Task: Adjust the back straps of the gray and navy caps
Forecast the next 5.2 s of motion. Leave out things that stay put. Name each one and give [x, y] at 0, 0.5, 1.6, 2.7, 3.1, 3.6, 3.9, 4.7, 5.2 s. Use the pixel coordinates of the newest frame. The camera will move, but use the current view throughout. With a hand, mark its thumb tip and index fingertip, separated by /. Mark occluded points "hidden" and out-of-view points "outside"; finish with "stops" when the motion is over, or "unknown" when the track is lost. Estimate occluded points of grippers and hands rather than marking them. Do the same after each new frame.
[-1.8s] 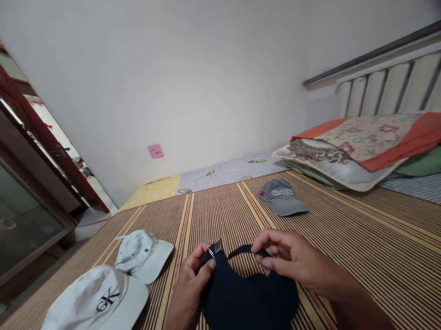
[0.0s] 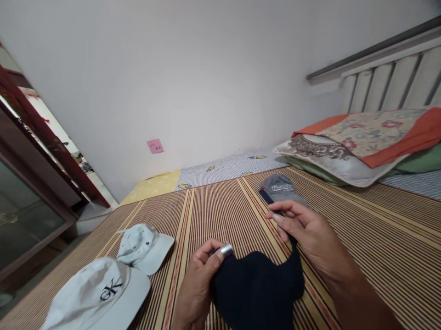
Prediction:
left hand: [227, 248]/[225, 254] [231, 251]/[223, 257] [222, 250]/[222, 249] [223, 249]/[221, 259] [225, 252]/[224, 260] [236, 258]/[232, 262] [235, 253]/[229, 254] [235, 255]/[232, 258] [241, 261]/[236, 264]
right hand: [272, 214]/[269, 210] [259, 226]/[254, 227] [243, 236]/[235, 227] [238, 248]/[239, 255] [241, 253]/[243, 261] [240, 254]/[235, 256] [241, 246]/[235, 251] [250, 247]/[249, 250] [242, 252]/[244, 256]

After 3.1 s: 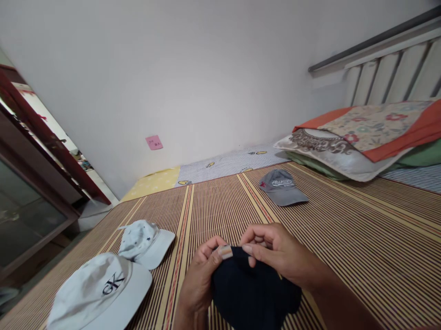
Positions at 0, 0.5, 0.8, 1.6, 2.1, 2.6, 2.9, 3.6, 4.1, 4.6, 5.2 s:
left hand: [226, 247]/[224, 255] [236, 252]/[232, 256] [236, 248]/[230, 249] [235, 250]/[232, 253] [241, 256]/[236, 258] [230, 256]/[229, 256] [233, 242]/[229, 258] [228, 243]/[224, 254] [228, 245]/[223, 254] [232, 247]/[224, 256] [234, 248]/[226, 256]
right hand: [241, 248]/[244, 256] [241, 248]/[236, 251] [242, 241]/[235, 246] [251, 242]/[250, 244] [243, 247]/[245, 251] [243, 244]/[244, 246] [243, 241]/[242, 245] [253, 238]/[253, 243] [263, 250]/[241, 237] [263, 228]/[247, 240] [254, 259]/[244, 245]

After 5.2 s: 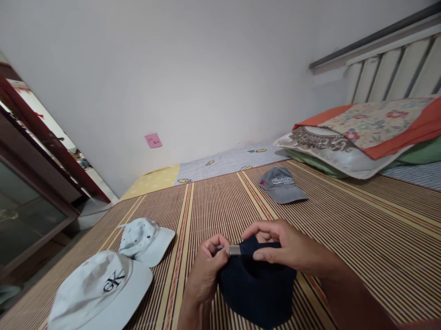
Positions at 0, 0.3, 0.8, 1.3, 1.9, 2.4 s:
left hand: [234, 246]/[226, 254] [239, 245]/[232, 254] [241, 248]/[233, 257] [242, 247]/[241, 251] [231, 242]/[226, 254] [232, 254]/[228, 257]
right hand: [254, 257]/[244, 243] [246, 264]/[239, 250] [245, 258]/[238, 255] [246, 253]/[238, 250] [251, 245]/[249, 252] [274, 237]/[270, 238]

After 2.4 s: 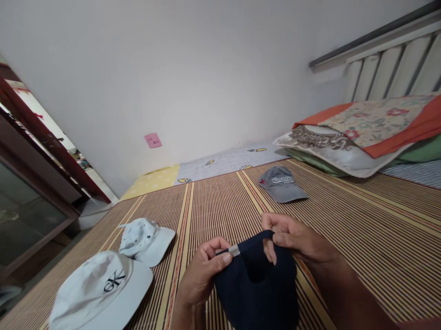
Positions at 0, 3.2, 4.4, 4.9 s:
navy baseball cap: [257, 284] [222, 241] [233, 247] [236, 239]
left hand: [232, 254]/[228, 257] [197, 230]/[212, 227] [202, 231]/[215, 223] [205, 230]/[223, 219]
right hand: [274, 237]/[270, 237] [240, 217]/[232, 217] [248, 212]/[226, 212] [253, 211]/[231, 211]

